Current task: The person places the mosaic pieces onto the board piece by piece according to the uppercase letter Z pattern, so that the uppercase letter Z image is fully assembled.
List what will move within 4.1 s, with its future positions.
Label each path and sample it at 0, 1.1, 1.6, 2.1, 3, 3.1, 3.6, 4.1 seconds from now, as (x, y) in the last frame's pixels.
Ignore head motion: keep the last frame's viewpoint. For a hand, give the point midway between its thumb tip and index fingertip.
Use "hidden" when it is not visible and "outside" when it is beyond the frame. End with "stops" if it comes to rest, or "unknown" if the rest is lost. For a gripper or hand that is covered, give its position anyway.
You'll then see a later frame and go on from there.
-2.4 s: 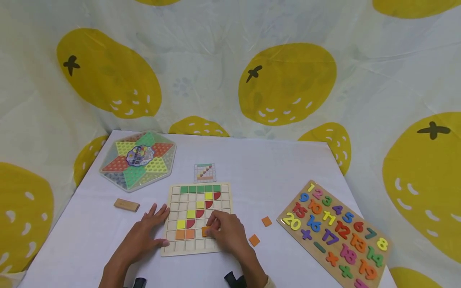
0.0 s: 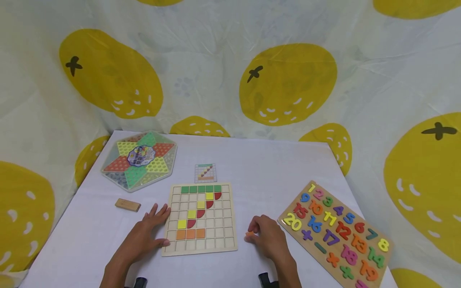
orange square mosaic tile: (250, 234) (224, 231) (217, 231) (210, 233) stops
orange square mosaic tile: (267, 222) (267, 222) (267, 222) (267, 222) (268, 221) (268, 221) (268, 221) (254, 225)
right hand: (251, 236) (229, 230) (220, 229) (212, 232) (254, 218) (259, 218) (268, 219) (256, 225)

